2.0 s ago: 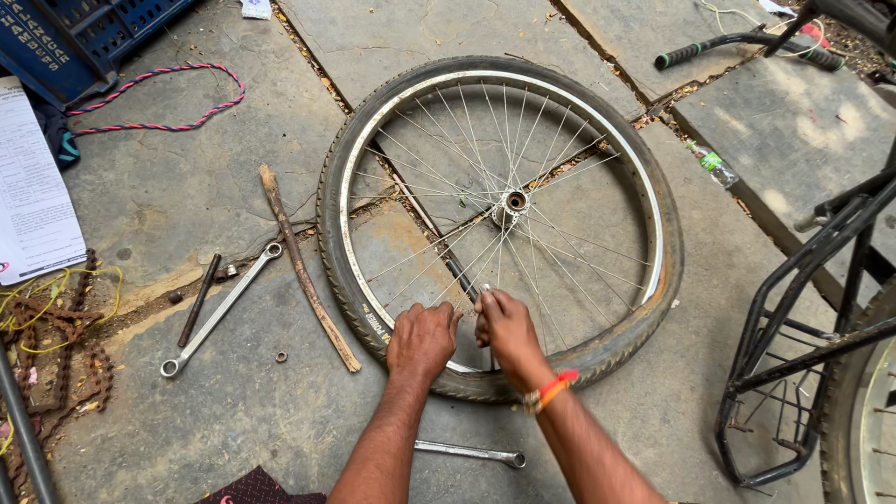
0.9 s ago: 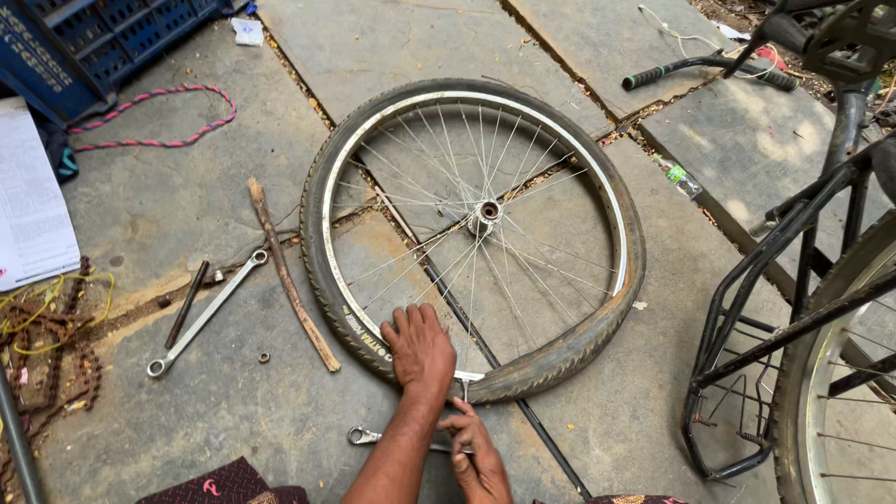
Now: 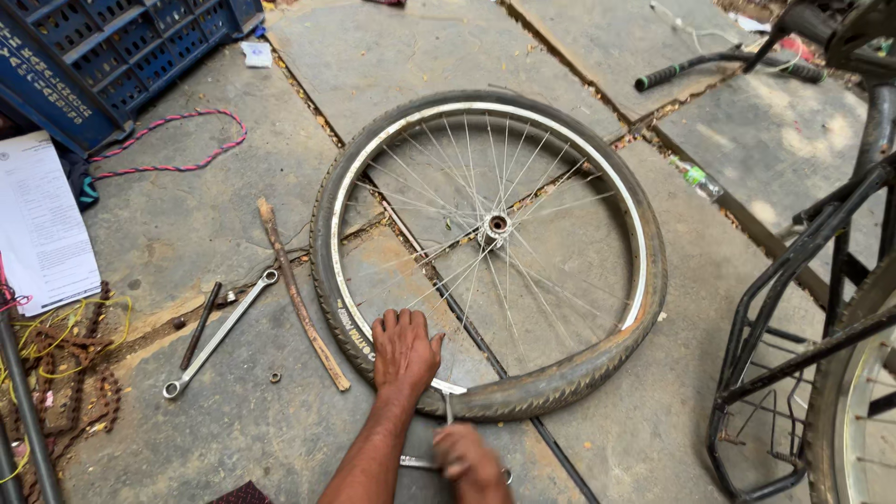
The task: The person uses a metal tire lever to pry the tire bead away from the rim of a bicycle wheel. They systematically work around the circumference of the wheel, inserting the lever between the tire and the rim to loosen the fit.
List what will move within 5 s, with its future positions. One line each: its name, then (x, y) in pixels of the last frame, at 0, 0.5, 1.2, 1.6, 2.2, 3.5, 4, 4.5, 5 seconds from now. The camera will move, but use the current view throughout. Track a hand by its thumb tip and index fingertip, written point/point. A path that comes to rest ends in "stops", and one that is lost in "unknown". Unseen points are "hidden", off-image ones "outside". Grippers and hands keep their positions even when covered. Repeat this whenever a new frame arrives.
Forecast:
thin bent metal tire lever: (449, 423) (444, 427) (475, 415) (476, 411) (461, 421) (479, 357) (479, 387) (485, 359) (493, 365)
right hand: (453, 463)/(455, 466) (434, 470)/(441, 469) (543, 413)/(525, 438) (499, 419)/(489, 410) (457, 431)/(455, 443) (481, 374)/(479, 360) (496, 392)/(501, 377) (484, 373)/(502, 361) (504, 347)/(502, 353)

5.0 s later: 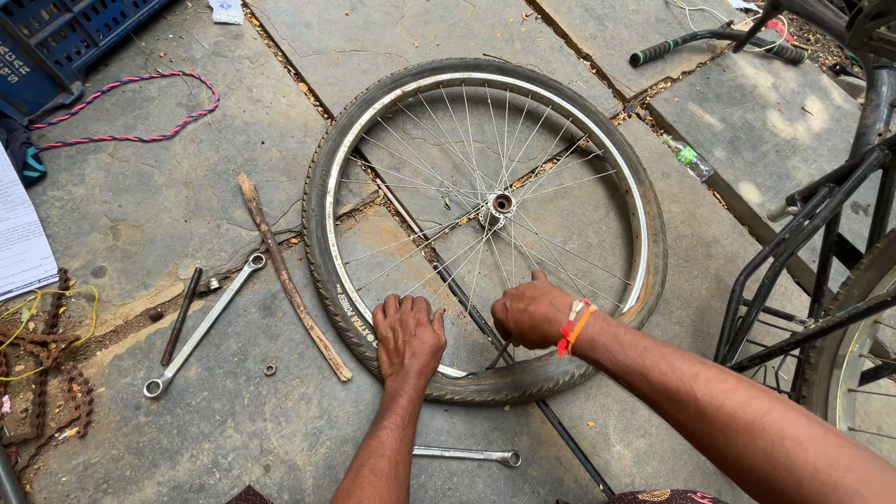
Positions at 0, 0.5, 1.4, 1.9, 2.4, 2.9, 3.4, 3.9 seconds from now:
bicycle wheel with tire: (484, 231) (485, 229) (483, 224) (486, 232) (485, 232) (487, 228) (492, 222) (468, 244)
thin bent metal tire lever: (504, 349) (487, 345) (482, 372) (520, 379) (508, 346) (509, 350) (555, 362) (617, 372)
left hand: (441, 313)/(424, 314) (439, 311)/(423, 314) (441, 305)/(424, 309) (440, 316)/(425, 318) (440, 321)/(421, 312) (426, 317)/(425, 312) (426, 310)/(427, 300) (513, 413)/(495, 374)
right hand: (515, 330)/(513, 337) (489, 346)/(489, 331) (489, 388)/(493, 387) (546, 388)/(534, 376) (510, 334)/(507, 335) (503, 331)/(510, 332) (575, 389)/(567, 379) (619, 387)/(614, 377)

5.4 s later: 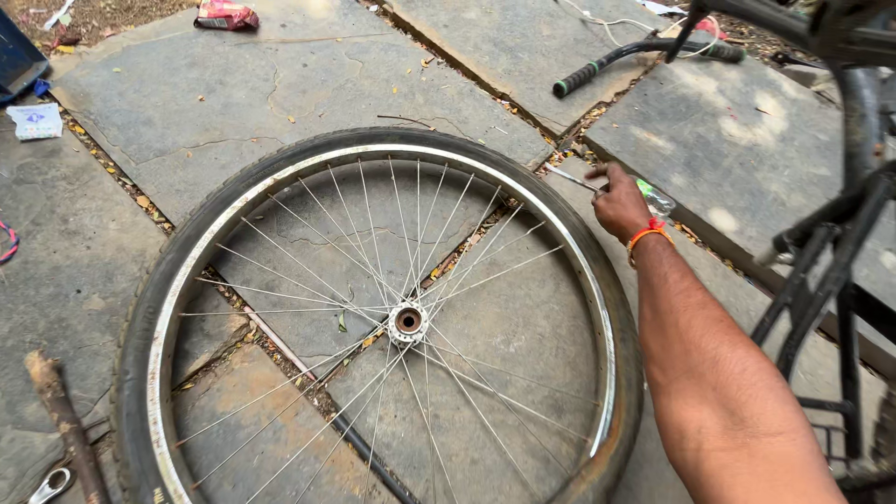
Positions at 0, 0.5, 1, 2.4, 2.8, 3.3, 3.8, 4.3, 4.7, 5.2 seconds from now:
bicycle wheel with tire: (385, 343) (385, 343) (385, 343) (408, 379) (363, 421) (369, 410) (374, 391) (377, 395) (379, 395) (391, 386)
thin bent metal tire lever: (577, 181) (573, 189) (607, 225) outside stops
flat-tipped metal tire lever: hidden hidden (601, 226) outside outside outside outside (417, 496) (405, 485) (381, 476)
right hand: (607, 195)/(589, 178) (576, 218)/(573, 203) (608, 241)/(608, 248) outside outside outside (512, 503)/(495, 493) (419, 484)/(420, 450) (401, 465)/(404, 424) (365, 455)/(400, 400)

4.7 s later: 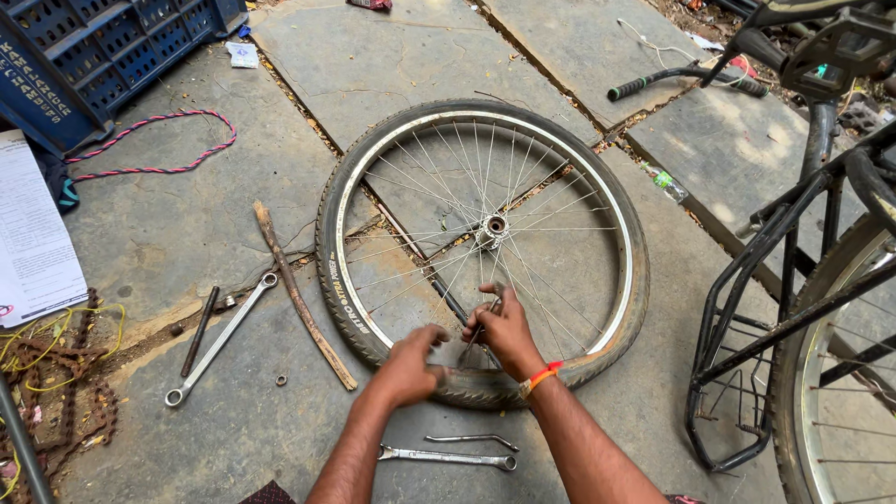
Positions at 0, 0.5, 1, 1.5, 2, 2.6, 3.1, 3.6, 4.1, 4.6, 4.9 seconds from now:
flat-tipped metal tire lever: (480, 326) (461, 322) (458, 322) (454, 338) (435, 398) (443, 411) (444, 419) (451, 412) (448, 400) (432, 404) (430, 405)
left hand: (447, 374)/(445, 338) (398, 343)/(373, 310) (390, 341)/(375, 312) (385, 338)/(371, 306) (388, 336)/(370, 304) (383, 335)/(361, 310) (390, 335)/(369, 312) (376, 339)/(370, 312) stops
right hand: (480, 312)/(483, 289) (455, 304)/(478, 277) (476, 275)/(464, 288) (468, 304)/(461, 337) (431, 423)/(433, 439) (467, 429)/(452, 451) (457, 466)/(447, 466) (462, 432)/(457, 430) (441, 401)/(451, 404) (430, 409)/(429, 426) (425, 413)/(423, 432)

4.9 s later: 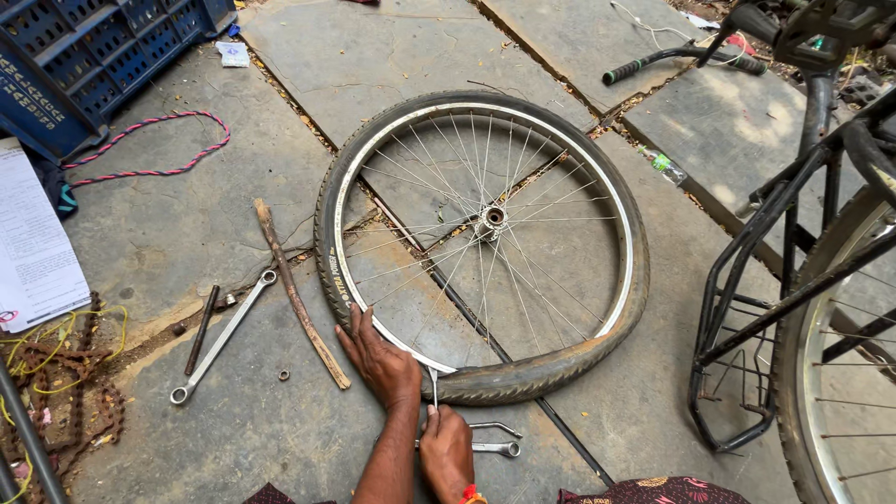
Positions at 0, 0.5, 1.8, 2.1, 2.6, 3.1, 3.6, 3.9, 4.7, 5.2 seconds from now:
bicycle wheel with tire: (482, 246) (486, 253) (487, 255) (488, 252) (491, 253) (485, 251) (481, 244) (480, 243) (493, 253) (501, 261)
flat-tipped metal tire lever: (435, 400) (443, 403) (429, 410) (428, 408) (501, 442) (506, 346) (481, 343) (483, 348) (485, 386) (488, 383)
left hand: (378, 340)/(369, 309) (376, 340)/(370, 310) (377, 338)/(371, 312) (376, 336)/(370, 312) (378, 339)/(371, 312) (376, 335)/(372, 313) (378, 332)/(376, 311) (376, 331)/(375, 311) (378, 336)/(377, 305) (450, 343)/(431, 321)
right hand: (431, 408)/(429, 427) (444, 414)/(451, 427) (429, 421)/(422, 432) (423, 424)/(423, 430) (503, 451)/(504, 442) (529, 333)/(519, 344) (482, 347)/(500, 331) (480, 362)/(497, 346) (499, 389)/(507, 396) (499, 375)/(508, 379)

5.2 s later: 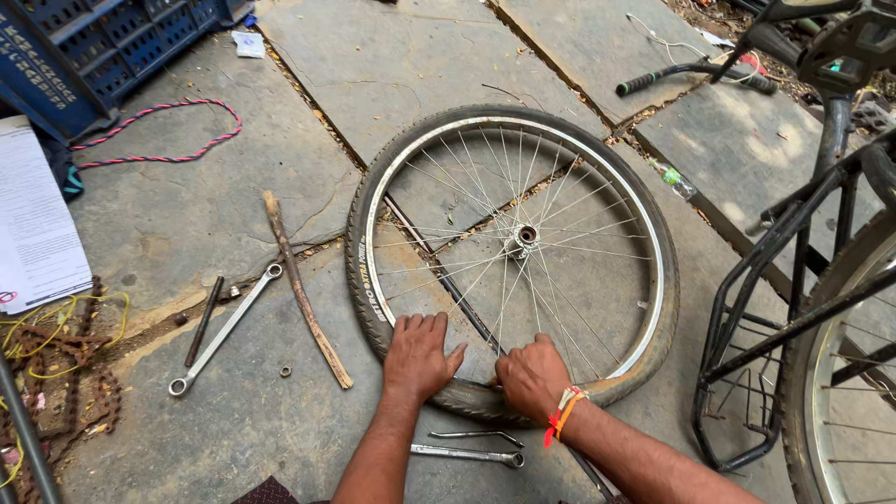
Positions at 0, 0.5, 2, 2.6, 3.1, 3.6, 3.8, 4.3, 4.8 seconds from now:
bicycle wheel with tire: (512, 263) (502, 257) (442, 221) stops
flat-tipped metal tire lever: (494, 384) (495, 370) (482, 368) (467, 377) (477, 374) (461, 383) (467, 381) (488, 378) (495, 369)
left hand: (458, 343)/(440, 320) (432, 318)/(427, 327) (416, 307)/(411, 310) (432, 308)/(418, 297) (437, 298)/(422, 295) stops
right hand: (506, 377)/(514, 381) (500, 361)/(511, 370) (481, 380)/(487, 399) (464, 382)/(465, 399) (479, 387)/(480, 399) (460, 395)/(452, 410) (466, 394)/(465, 405) (487, 399)/(498, 401) (502, 384)/(520, 385)

